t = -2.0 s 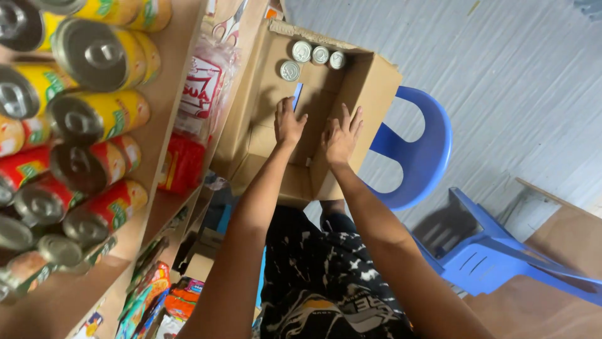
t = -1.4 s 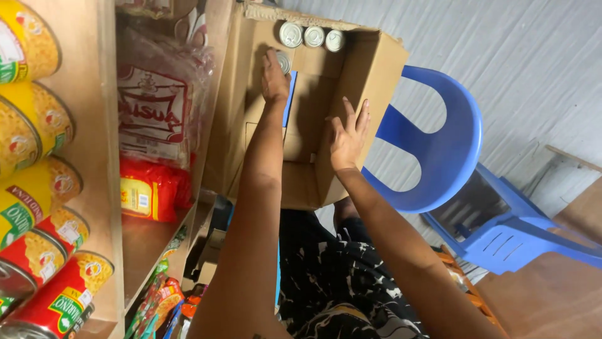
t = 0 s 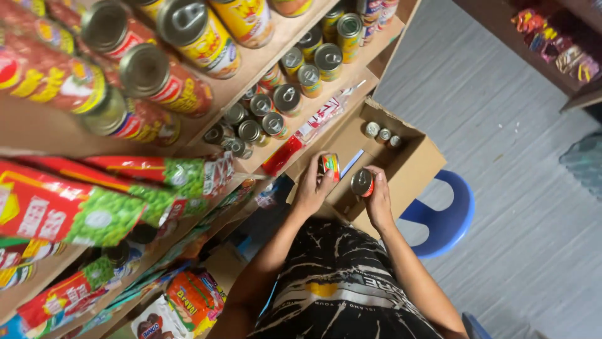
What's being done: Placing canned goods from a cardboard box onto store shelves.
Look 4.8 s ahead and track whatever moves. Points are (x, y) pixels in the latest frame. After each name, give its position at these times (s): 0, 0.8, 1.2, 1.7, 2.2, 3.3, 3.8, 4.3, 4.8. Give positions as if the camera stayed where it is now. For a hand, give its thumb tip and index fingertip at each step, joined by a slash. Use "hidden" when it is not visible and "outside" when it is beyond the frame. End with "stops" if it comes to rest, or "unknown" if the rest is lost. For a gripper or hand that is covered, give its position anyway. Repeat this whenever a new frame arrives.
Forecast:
short red tuna can: (329, 168) (282, 102) (288, 104) (288, 109) hidden (286, 106) stops
short red tuna can: (364, 183) (359, 184) (364, 184) (361, 182) (357, 178) (295, 129) (281, 91) (284, 97) (288, 98)
left hand: (330, 170)/(325, 151) (290, 109)/(273, 81) (293, 115)/(285, 85) (287, 121)/(290, 88) (307, 143)/(314, 106) (293, 150)/(286, 130) (276, 110)/(277, 97) (291, 123)/(280, 75) (294, 120)/(288, 74)
right hand: (381, 174)/(364, 171) (361, 189)/(362, 171) (365, 189)/(369, 171) (360, 187)/(364, 168) (352, 190)/(364, 165) (321, 169)/(327, 146) (337, 173)/(338, 158) stops

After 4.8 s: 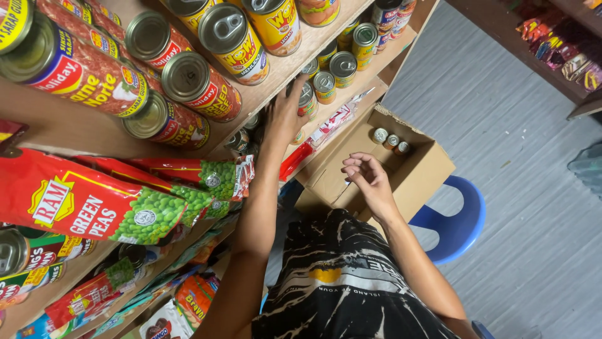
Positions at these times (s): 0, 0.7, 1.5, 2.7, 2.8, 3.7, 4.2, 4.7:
left hand: (308, 118)/(305, 71) (279, 73)/(274, 62) (274, 114)/(277, 98) (277, 118)/(275, 96) (277, 118)/(277, 95) (275, 104)/(275, 100) (276, 116)/(275, 91) (344, 157)/(343, 135)
right hand: (351, 170)/(351, 157) (356, 167)/(357, 156) (305, 162)/(316, 137) (292, 142)/(301, 119) (292, 142)/(302, 119) (293, 140)/(303, 118) (294, 140)/(305, 117) (354, 165)/(361, 151)

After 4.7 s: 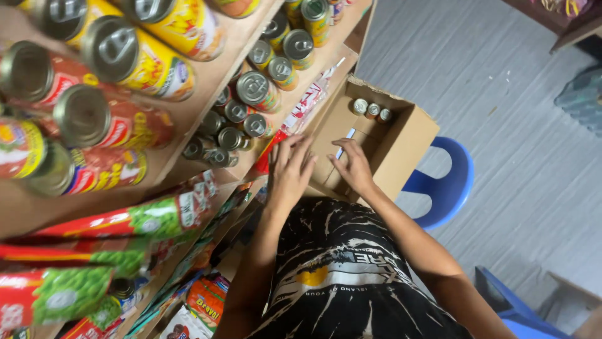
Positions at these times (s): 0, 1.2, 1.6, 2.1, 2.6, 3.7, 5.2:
short yellow tuna can: (360, 106) (358, 100) (356, 121) (348, 158) (299, 48) (296, 45) (294, 45)
short yellow tuna can: hidden hidden (366, 122) (371, 170) (383, 170) (375, 176) (379, 164)
left hand: (314, 157)/(308, 135) (362, 114)/(351, 91) (361, 124)/(353, 117) (340, 146)/(349, 157) (313, 63)/(289, 26) (307, 64)/(288, 31) (359, 131)/(360, 97)
right hand: (330, 157)/(334, 142) (372, 147)/(376, 136) (364, 149)/(378, 129) (358, 183)/(368, 159) (368, 181)/(378, 151) (360, 186)/(370, 157) (356, 174)/(379, 144)

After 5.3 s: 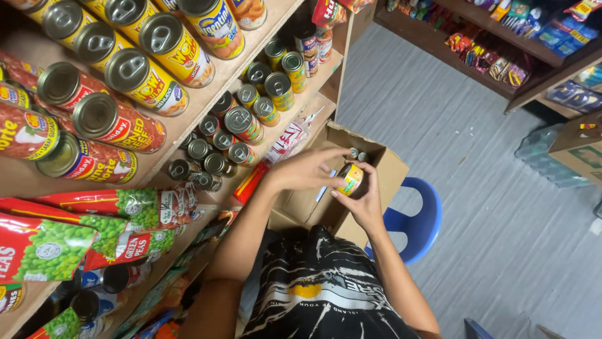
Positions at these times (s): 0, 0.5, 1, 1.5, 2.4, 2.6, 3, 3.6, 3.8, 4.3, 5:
short yellow tuna can: (350, 179) (292, 105) (264, 63) (264, 63) (248, 37) (248, 37) (248, 37) (248, 37) (248, 37) (248, 37) hidden
yellow Wow Ulam can: (353, 153) (353, 153) (353, 153) (353, 153) (353, 153) (353, 153) (353, 153) (351, 151) (349, 153) (336, 169) (324, 187)
left hand: (342, 183)/(350, 149) (296, 120)/(294, 84) (263, 73)/(249, 43) (258, 75)/(252, 45) (342, 190)/(340, 173) (344, 191)/(341, 176) (353, 162)/(351, 145) (359, 150)/(369, 142) (355, 149)/(361, 140) (340, 167)/(339, 153) (323, 187)/(313, 170)
right hand: (332, 192)/(354, 164) (336, 189)/(357, 155) (341, 189)/(349, 167) (343, 188)/(350, 167) (354, 179)/(361, 169) (352, 175)/(362, 164) (364, 175)/(361, 170) (368, 171)/(363, 164) (367, 172)/(362, 166) (363, 175)/(359, 169) (323, 201)/(328, 178)

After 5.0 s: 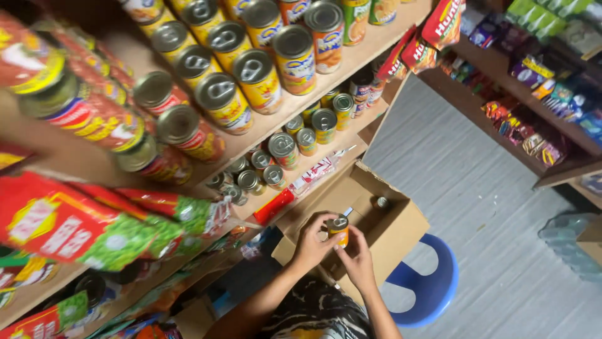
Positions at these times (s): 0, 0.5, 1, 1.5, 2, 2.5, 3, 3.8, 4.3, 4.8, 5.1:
yellow Wow Ulam can: (338, 232) (322, 212) (319, 219) (305, 203) (296, 205) (298, 143) outside hidden hidden hidden hidden
left hand: (341, 236)/(335, 216) (319, 241)/(305, 188) (315, 248)/(302, 204) (304, 242)/(279, 194) (294, 242)/(265, 198) (287, 239)/(264, 209) (286, 245)/(278, 224) (287, 238)/(279, 216) (329, 234)/(328, 216) (339, 270)/(335, 250) (340, 268)/(334, 263)
right hand: (336, 249)/(346, 227) (329, 227)/(327, 206) (313, 233)/(323, 196) (303, 215)/(309, 181) (296, 216)/(298, 182) (280, 176)/(287, 118) outside unknown

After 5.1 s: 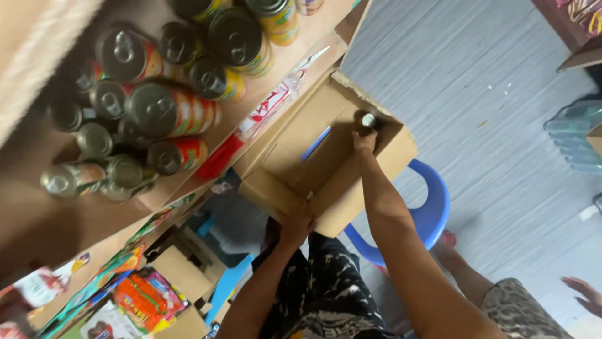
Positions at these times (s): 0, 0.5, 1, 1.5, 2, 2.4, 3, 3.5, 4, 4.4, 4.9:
yellow Wow Ulam can: (368, 121) (373, 138) (303, 178) (251, 236) (209, 269) (178, 286) hidden hidden outside stops
left hand: (317, 222)/(310, 216) (323, 246)/(319, 236) (286, 207)/(286, 191) (244, 291)/(215, 278) (218, 327)/outside outside outside outside outside outside outside
right hand: (352, 130)/(373, 128) (363, 131)/(372, 130) (311, 193)/(305, 169) (251, 282)/(243, 238) (199, 338)/(187, 287) outside/(132, 323) unknown

